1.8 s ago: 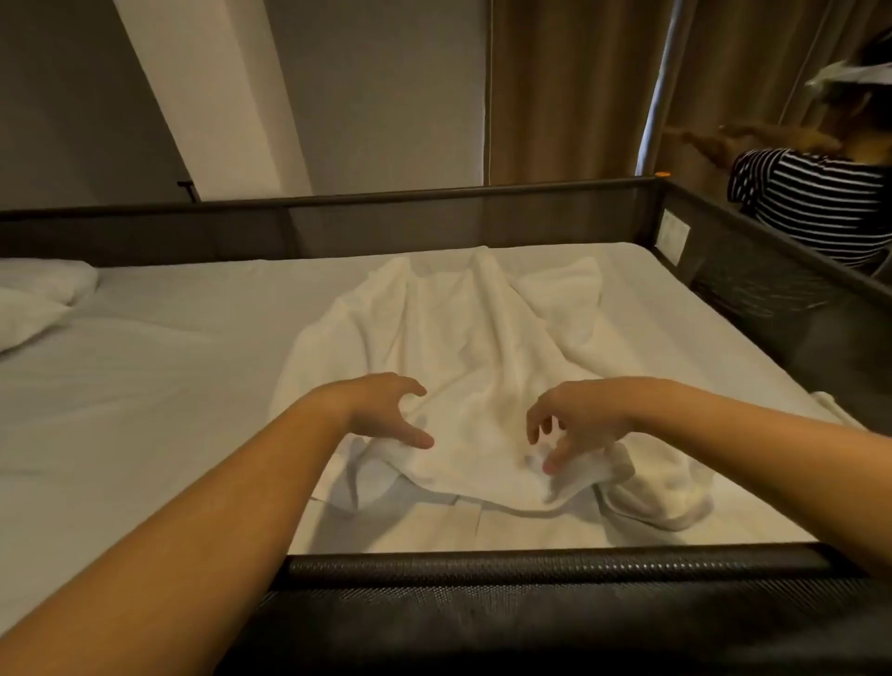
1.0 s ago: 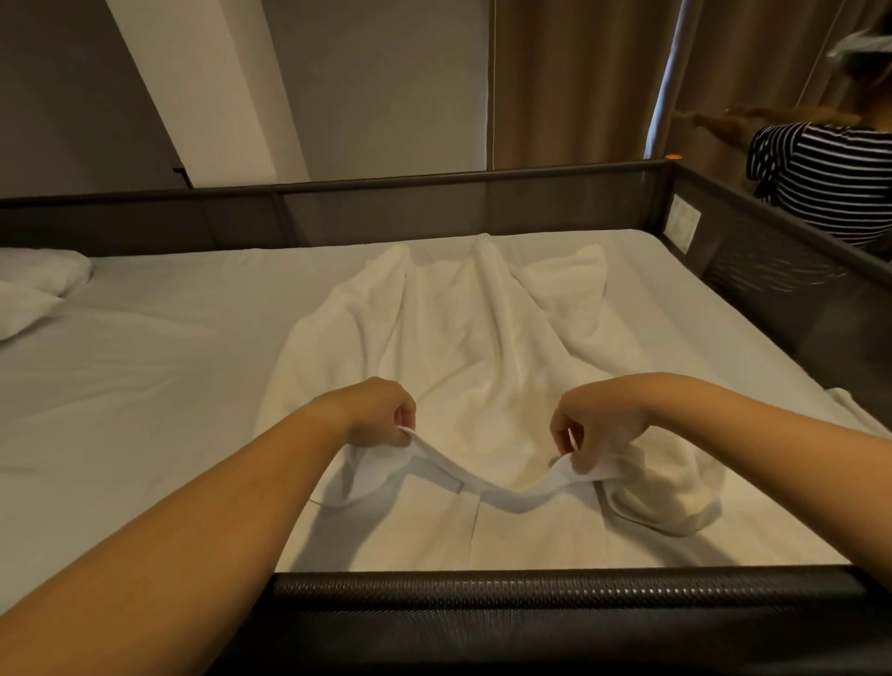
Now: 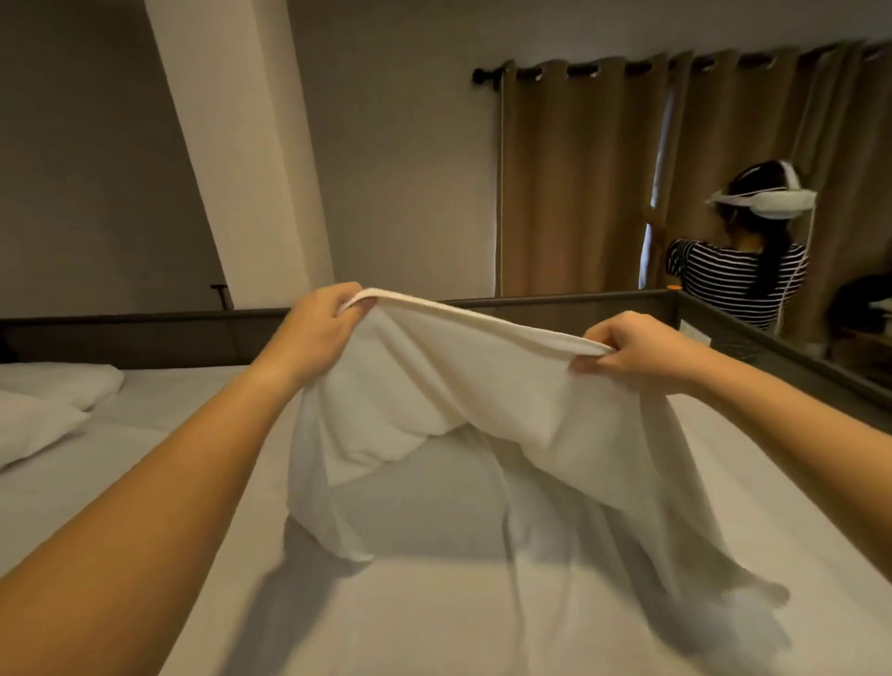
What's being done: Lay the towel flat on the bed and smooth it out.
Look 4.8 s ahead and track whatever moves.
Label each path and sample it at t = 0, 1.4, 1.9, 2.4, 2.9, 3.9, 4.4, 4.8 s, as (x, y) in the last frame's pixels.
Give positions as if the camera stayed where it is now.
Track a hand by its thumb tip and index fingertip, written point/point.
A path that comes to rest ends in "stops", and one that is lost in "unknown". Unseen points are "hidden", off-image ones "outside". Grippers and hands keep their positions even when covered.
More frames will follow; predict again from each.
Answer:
white towel: (488, 390) (502, 449) (491, 467) (446, 212) (460, 385) (462, 452) (459, 476) (477, 496)
left hand: (372, 293)/(360, 322) (315, 399)/(319, 411) (350, 410)/(331, 427) (239, 87)/(243, 118) (313, 362)/(310, 376) (266, 568)/(232, 589) (271, 624)/(215, 649) (320, 552)/(295, 565)
right hand: (568, 367)/(578, 374) (618, 428)/(629, 434) (613, 420)/(621, 409) (660, 107)/(647, 102) (608, 352)/(595, 347) (658, 550)/(679, 566) (663, 602)/(692, 616) (650, 578)/(679, 613)

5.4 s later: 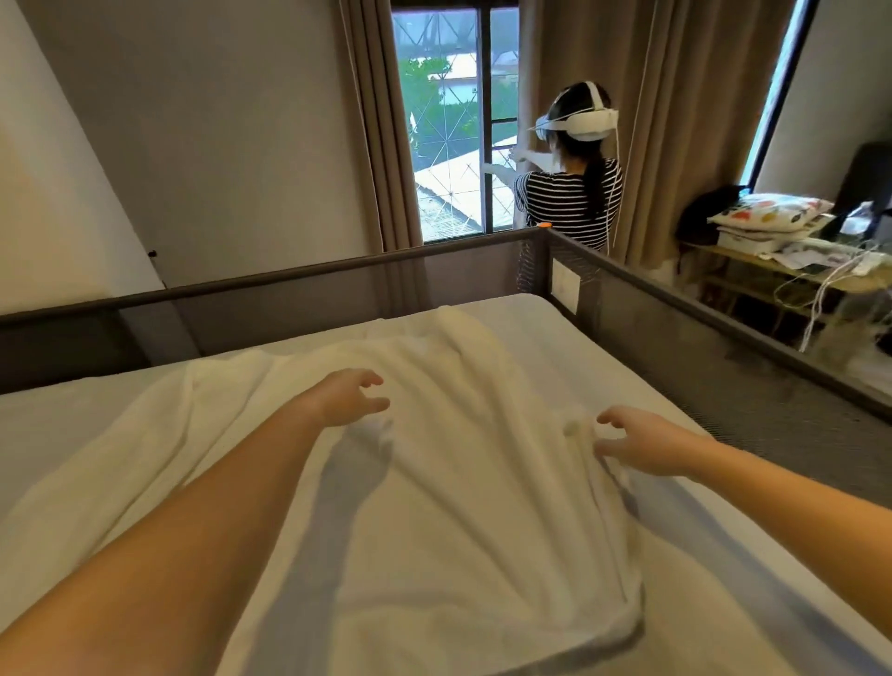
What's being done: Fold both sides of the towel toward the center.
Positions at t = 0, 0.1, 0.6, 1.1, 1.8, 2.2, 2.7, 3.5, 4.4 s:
white towel: (376, 481) (376, 481) (376, 481) (447, 491) (401, 492) (386, 487) (382, 498) (371, 488) (318, 473)
left hand: (391, 401)/(380, 383) (425, 378)/(411, 357) (509, 334)/(499, 322) (503, 357)/(491, 342) (489, 356)/(446, 356) (437, 341)/(432, 333) (438, 342)/(421, 352) (352, 300)/(348, 304) (138, 318)/(142, 315)
right hand: (592, 445)/(597, 422) (586, 436)/(593, 416) (602, 454)/(590, 421) (598, 437)/(604, 469) (619, 532)/(570, 506) (620, 535)/(575, 522) (599, 548)/(549, 539) (523, 523)/(503, 500) (129, 603)/(124, 570)

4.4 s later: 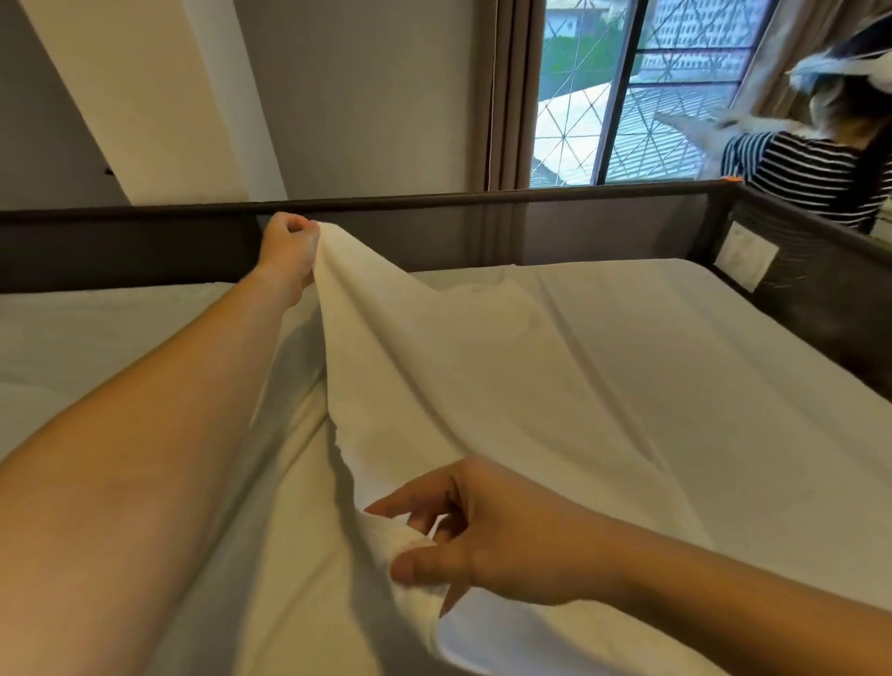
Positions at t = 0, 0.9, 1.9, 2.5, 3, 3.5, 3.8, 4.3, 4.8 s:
white towel: (446, 418) (371, 443) (386, 460) (394, 457) (379, 478) (379, 478) (379, 478) (379, 478) (344, 393)
left hand: (314, 225)/(315, 223) (146, 260)/(148, 256) (129, 330)/(128, 327) (149, 337)/(154, 331) (265, 298)/(268, 294) (410, 290)/(400, 282) (461, 309)/(445, 302) (502, 324)/(481, 309) (463, 322)/(455, 313)
right hand: (400, 553)/(373, 509) (53, 611)/(55, 564) (24, 649)/(35, 604) (86, 630)/(84, 594) (309, 538)/(303, 502) (566, 532)/(552, 488) (590, 543)/(585, 493) (572, 563)/(578, 531) (591, 591)/(589, 569)

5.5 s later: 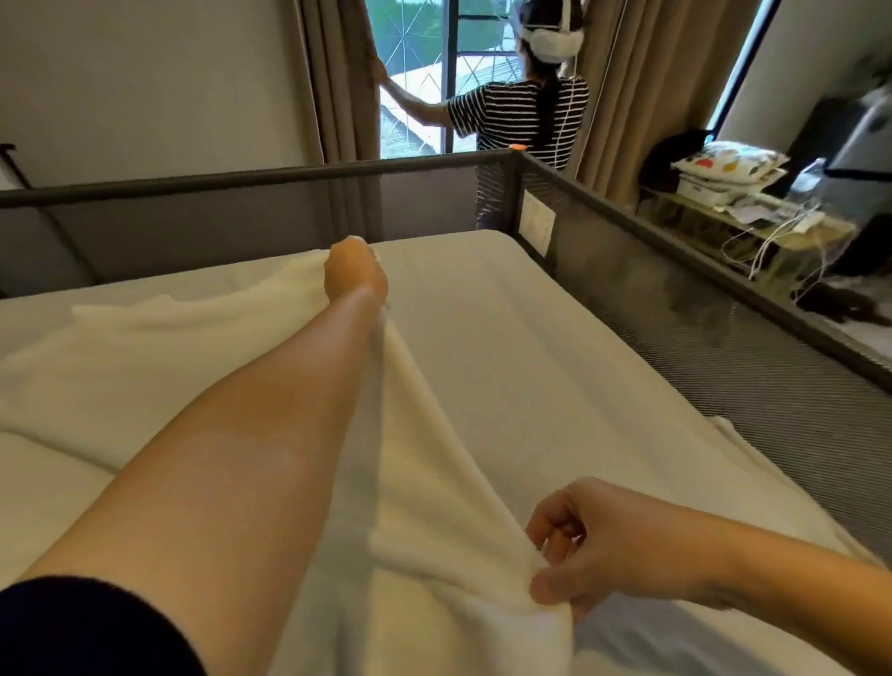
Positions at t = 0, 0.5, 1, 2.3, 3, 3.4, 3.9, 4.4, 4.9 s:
white towel: (348, 488) (504, 460) (539, 453) (473, 467) (390, 445) (402, 435) (362, 435) (352, 442) (361, 443)
left hand: (357, 263)/(366, 267) (520, 265)/(511, 256) (549, 281)/(541, 276) (316, 279)/(300, 269) (214, 337)/(208, 344) (235, 339)/(215, 339) (223, 263)/(223, 249) (213, 259)/(210, 245) (202, 326)/(197, 336)
right hand: (538, 595)/(527, 576) (767, 564)/(750, 542) (787, 553)/(777, 543) (513, 549)/(488, 486) outside/(221, 602) (212, 619)/(236, 573) (200, 605)/(218, 595) (140, 578)/(154, 595) (52, 665)/(68, 620)

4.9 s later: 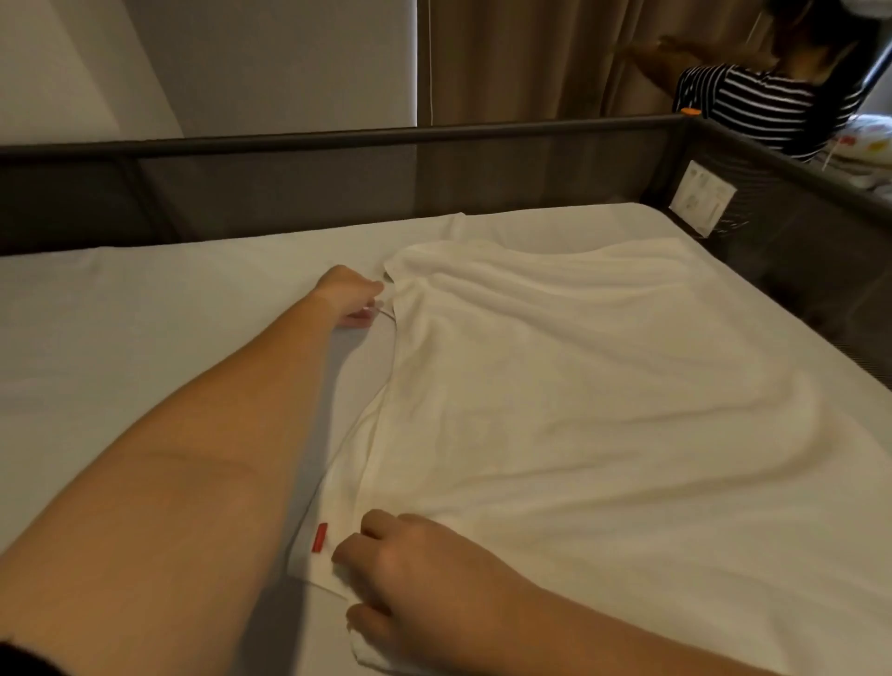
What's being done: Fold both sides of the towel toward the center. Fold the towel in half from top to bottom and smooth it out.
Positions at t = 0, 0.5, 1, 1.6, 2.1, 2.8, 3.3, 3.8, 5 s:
white towel: (592, 418) (578, 408) (592, 421) hidden hidden (606, 453) (606, 453) (630, 465) (627, 440)
left hand: (384, 284)/(376, 293) (396, 280)/(384, 295) (433, 282)/(417, 301) unknown
right hand: (356, 590)/(352, 551) (345, 636)/(348, 603) (328, 585)/(333, 583) unknown

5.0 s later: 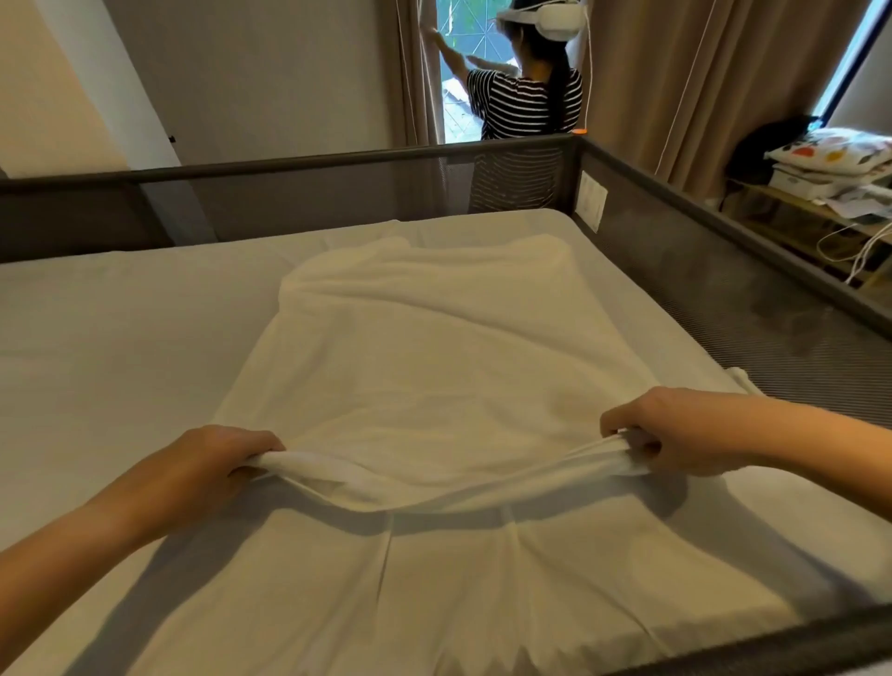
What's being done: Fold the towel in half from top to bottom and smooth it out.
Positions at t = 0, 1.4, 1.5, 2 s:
white towel: (446, 362) (450, 421) (446, 421) (450, 365)
left hand: (266, 469)/(281, 471) (220, 533)/(233, 532) (230, 492)/(236, 492) (268, 300)/(266, 304)
right hand: (650, 455)/(638, 461) (681, 489)/(665, 504) (673, 447)/(660, 464) (599, 288)/(591, 286)

